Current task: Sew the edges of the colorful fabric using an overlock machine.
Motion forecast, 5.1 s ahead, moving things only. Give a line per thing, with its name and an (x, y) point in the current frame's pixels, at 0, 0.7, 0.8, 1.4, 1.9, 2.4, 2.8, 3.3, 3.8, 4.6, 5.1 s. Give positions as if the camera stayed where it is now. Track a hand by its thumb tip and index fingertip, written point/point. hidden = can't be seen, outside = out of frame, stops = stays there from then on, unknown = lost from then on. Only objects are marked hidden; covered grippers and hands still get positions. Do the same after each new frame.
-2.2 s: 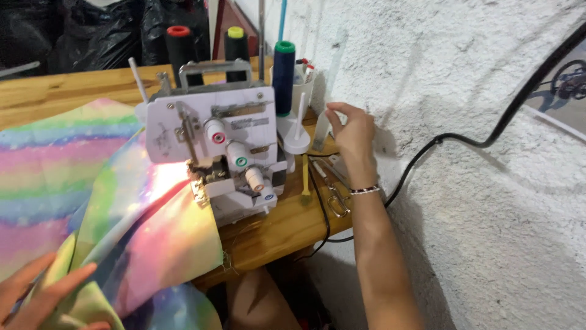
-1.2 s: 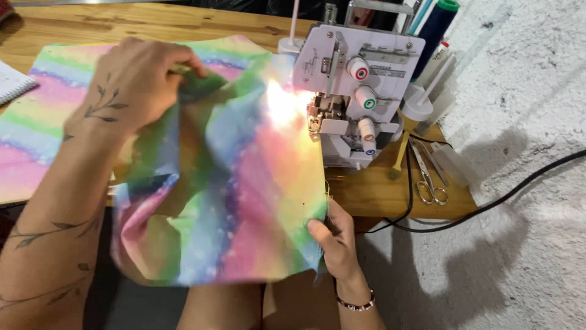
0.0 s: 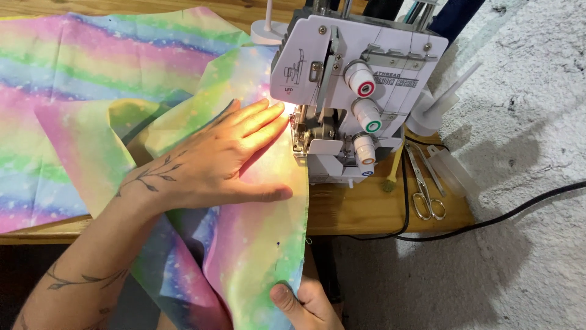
rainbow striped fabric: (179, 151) (180, 154) (180, 154) (190, 158) (191, 158) (196, 156) (165, 155) (149, 156) (157, 150) (155, 147) (192, 135)
dark-headed sewing pin: (277, 249) (277, 249) (277, 249) (277, 249) (277, 249) (277, 249) hidden hidden hidden (313, 192) hidden
left hand: (289, 194)/(289, 118) (286, 175)/(288, 105) (286, 173)/(290, 104) (287, 154)/(296, 89) (287, 141)/(296, 68) (284, 127)/(299, 56) (280, 149)/(281, 102) (298, 169)/(294, 157) (295, 135)/(275, 150) (286, 175)/(291, 171) (278, 181)/(280, 155)
right hand: (276, 285)/(260, 275) (274, 286)/(295, 312) (276, 285)/(296, 311) (277, 277)/(259, 283) (278, 270)/(274, 289) (282, 270)/(276, 289) (322, 246)/(330, 217) (321, 203)/(324, 191) (316, 211)/(316, 202) (325, 208)/(335, 192) (488, 123)/(494, 118)

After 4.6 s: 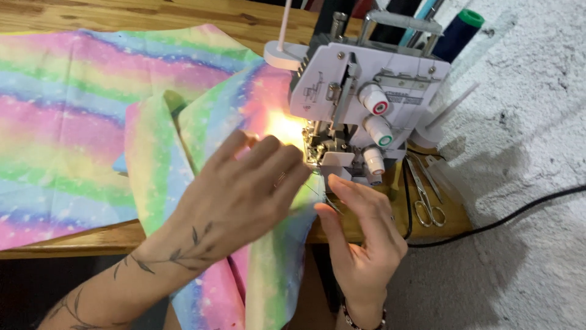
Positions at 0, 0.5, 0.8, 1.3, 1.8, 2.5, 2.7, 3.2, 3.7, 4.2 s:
rainbow striped fabric: (169, 147) (203, 136) (198, 135) (184, 140) (207, 159) (207, 165) (208, 168) (209, 161) (200, 188) (190, 188)
small yellow cleaning brush: (396, 178) (396, 178) (396, 178) (396, 178) (396, 178) (396, 178) (396, 178) (365, 187) (330, 198) (327, 198)
left hand: (289, 173)/(294, 170) (282, 180)/(283, 156) (278, 160)/(245, 168) (276, 171)/(276, 133) (254, 180)/(266, 131) (233, 212)/(267, 134) (232, 211)/(268, 133) (256, 220)/(264, 178) (205, 169)/(207, 166) (205, 176)/(209, 170)
right hand: (326, 204)/(335, 188) (472, 127)/(477, 122) (448, 96)/(447, 95) (448, 108)/(447, 102) (301, 188)/(306, 173) (333, 211)/(328, 196) (340, 213)/(338, 197) (386, 156)/(391, 146) (339, 207)/(341, 202) (330, 195)/(324, 190)

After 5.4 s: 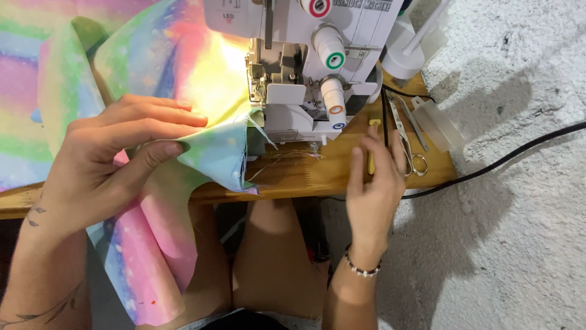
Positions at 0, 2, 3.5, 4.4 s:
rainbow striped fabric: (133, 128) (205, 164) (123, 143) (140, 149)
small yellow cleaning brush: (373, 147) (391, 170) stops
left hand: (177, 145)/(197, 135) (194, 166)/(209, 129) (260, 180)/(276, 73) (261, 165)/(284, 70)
right hand: (355, 152)/(355, 143) (412, 212)/(399, 198) (258, 271)/(250, 263) (263, 267)/(255, 254)

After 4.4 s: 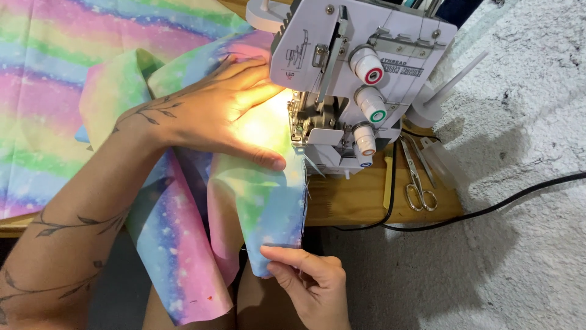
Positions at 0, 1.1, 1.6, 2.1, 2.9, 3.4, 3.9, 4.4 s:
rainbow striped fabric: (174, 147) (181, 142) (178, 136) (167, 128) (144, 127) (175, 116) (177, 118) (153, 124)
light-headed sewing pin: hidden (264, 221) (264, 221) (264, 221) (278, 215) hidden hidden hidden
left hand: (281, 166)/(302, 88) (283, 143)/(297, 70) (281, 127)/(299, 60) (277, 196)/(292, 101) (253, 234)/(262, 228) (244, 245)/(257, 234) (258, 227)/(261, 226) (257, 237)/(285, 227)
right hand: (272, 265)/(265, 251) (277, 255)/(277, 227) (275, 244)/(276, 213) (274, 260)/(300, 224) (294, 233)/(306, 223) (378, 198)/(389, 198) (466, 90)/(474, 80) (303, 226)/(308, 220)

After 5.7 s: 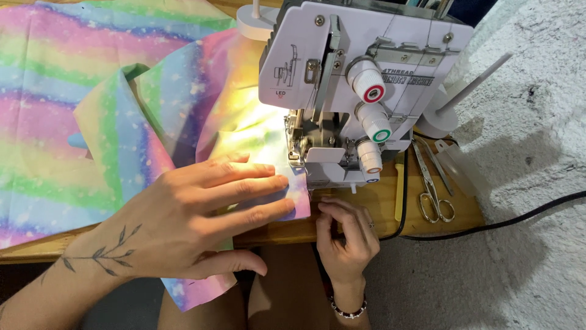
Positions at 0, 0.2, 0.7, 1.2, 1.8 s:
rainbow striped fabric: (151, 124) (151, 124) (140, 125) (160, 128) (168, 110)
left hand: (266, 269)/(293, 205) (264, 273)/(293, 200) (255, 129)/(254, 77) (244, 146)/(287, 90) (293, 172)/(287, 139)
right hand: (329, 206)/(321, 207) (329, 206)/(321, 206) (330, 204)/(320, 206) (315, 234)/(319, 228) (233, 238)/(256, 196)

